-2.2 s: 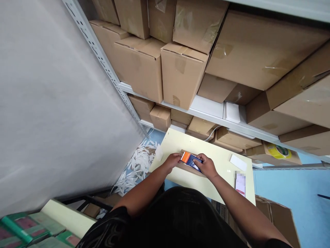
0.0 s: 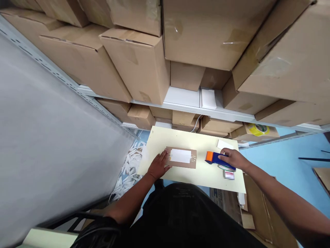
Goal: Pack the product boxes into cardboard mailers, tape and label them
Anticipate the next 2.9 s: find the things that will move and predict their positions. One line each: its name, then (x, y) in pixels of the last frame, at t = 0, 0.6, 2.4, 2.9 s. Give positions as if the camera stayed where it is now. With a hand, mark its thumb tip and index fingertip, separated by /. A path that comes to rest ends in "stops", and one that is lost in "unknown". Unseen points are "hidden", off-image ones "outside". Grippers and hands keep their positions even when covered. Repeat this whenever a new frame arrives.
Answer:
orange and blue tape dispenser: (219, 161) (206, 163) (203, 159) (208, 163)
small brown cardboard mailer box: (181, 158) (181, 157) (181, 148) (182, 148)
right hand: (217, 156)/(220, 158) (202, 158)/(206, 159) (201, 162)/(205, 161) (208, 167)/(212, 164)

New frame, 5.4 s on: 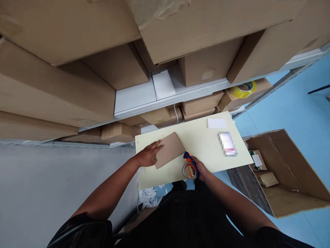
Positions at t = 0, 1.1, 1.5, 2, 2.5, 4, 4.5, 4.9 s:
orange and blue tape dispenser: (190, 167) (185, 179) (189, 159) (189, 151) hidden (194, 149) (195, 182) (199, 170)
left hand: (154, 160)/(164, 145) (174, 166)/(167, 150) (175, 167)/(170, 153) (176, 164)/(172, 149) (177, 163)/(169, 150) (174, 166)/(172, 150) (178, 164)/(173, 148) (178, 164)/(174, 149)
right hand: (192, 154)/(188, 161) (188, 167)/(184, 170) (190, 148)/(187, 154) (187, 142)/(188, 147) unknown

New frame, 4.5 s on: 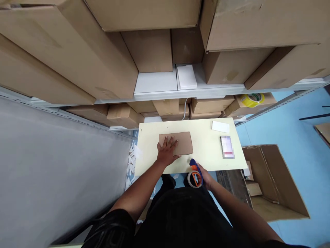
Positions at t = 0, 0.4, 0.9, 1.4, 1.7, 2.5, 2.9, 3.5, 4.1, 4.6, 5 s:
orange and blue tape dispenser: (195, 175) (199, 164) (201, 164) (195, 142) (196, 139) (194, 171) (202, 172) (204, 151) stops
small brown cardboard mailer box: (176, 143) (176, 144) (176, 144) (179, 144) (178, 143) (179, 143) (179, 143) (179, 143) (179, 148) (178, 151) (175, 151)
left hand: (180, 156)/(178, 140) (180, 156)/(178, 141) (178, 156)/(178, 141) (179, 164)/(181, 148) (181, 160)/(180, 144) (182, 161)/(180, 143) (182, 162)/(180, 144) (182, 154)/(180, 144) (166, 147)/(164, 148) (163, 139)/(165, 145) (159, 152)/(159, 150)
right hand: (197, 162)/(193, 169) (192, 155)/(198, 161) (193, 155)/(199, 160) (192, 132)/(194, 140) (194, 131)/(195, 138) (184, 161)/(189, 166) (195, 165)/(200, 168) (202, 159)/(202, 153) (191, 148)/(191, 149) unknown

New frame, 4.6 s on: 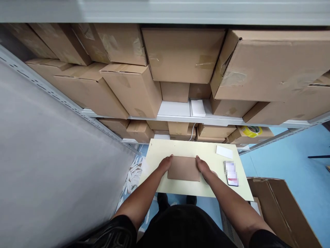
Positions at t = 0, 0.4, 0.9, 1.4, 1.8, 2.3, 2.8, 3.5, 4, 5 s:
orange and blue tape dispenser: (210, 174) (210, 174) (210, 174) (204, 171) (208, 165) (176, 108) (176, 103) stops
left hand: (172, 155)/(172, 161) (167, 166)/(167, 164) (166, 169)/(165, 169) (162, 168)/(163, 170) (157, 170)/(158, 173) (152, 173)/(153, 177) (147, 170)/(148, 172) (210, 158)/(211, 158) (227, 155)/(227, 153) (222, 147)/(218, 144)

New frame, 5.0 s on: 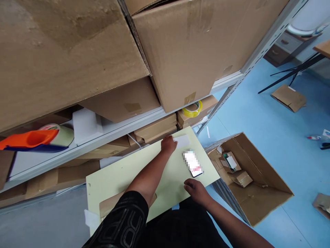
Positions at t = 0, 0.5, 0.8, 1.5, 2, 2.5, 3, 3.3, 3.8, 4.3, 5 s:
white adhesive label: (180, 142) (180, 142) (181, 142) (180, 143) (187, 137) (194, 136) (206, 143) (172, 165) (109, 231) outside outside
left hand: (177, 142)/(173, 140) (173, 142)/(173, 142) (175, 144)/(172, 142) (174, 140)/(174, 143) (184, 137)/(187, 136) (187, 143)/(186, 134) (189, 143)/(188, 142) (156, 157)/(169, 161) outside/(91, 236) outside outside
right hand: (185, 185)/(183, 186) (184, 185)/(182, 186) (183, 186)/(181, 187) (183, 181)/(182, 181) (192, 137)/(191, 137) (200, 136)/(201, 140) (211, 149)/(211, 151) (186, 178)/(180, 178) outside outside outside

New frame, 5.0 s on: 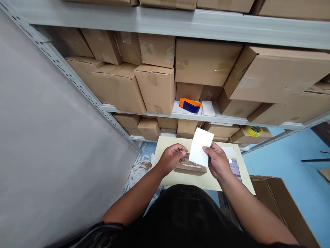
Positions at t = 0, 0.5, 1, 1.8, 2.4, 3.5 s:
white adhesive label: (201, 147) (202, 150) (195, 150) (209, 146) (209, 145) (210, 148)
left hand: (187, 152)/(187, 153) (196, 159)/(196, 158) (192, 146)/(189, 148) (193, 147)/(193, 150) (195, 152)/(196, 154) (195, 157)/(194, 159)
right hand: (203, 146)/(203, 145) (206, 148)/(204, 150) (203, 155)/(193, 157) (207, 149)/(206, 142) (204, 151)/(202, 150) (202, 155)/(201, 154)

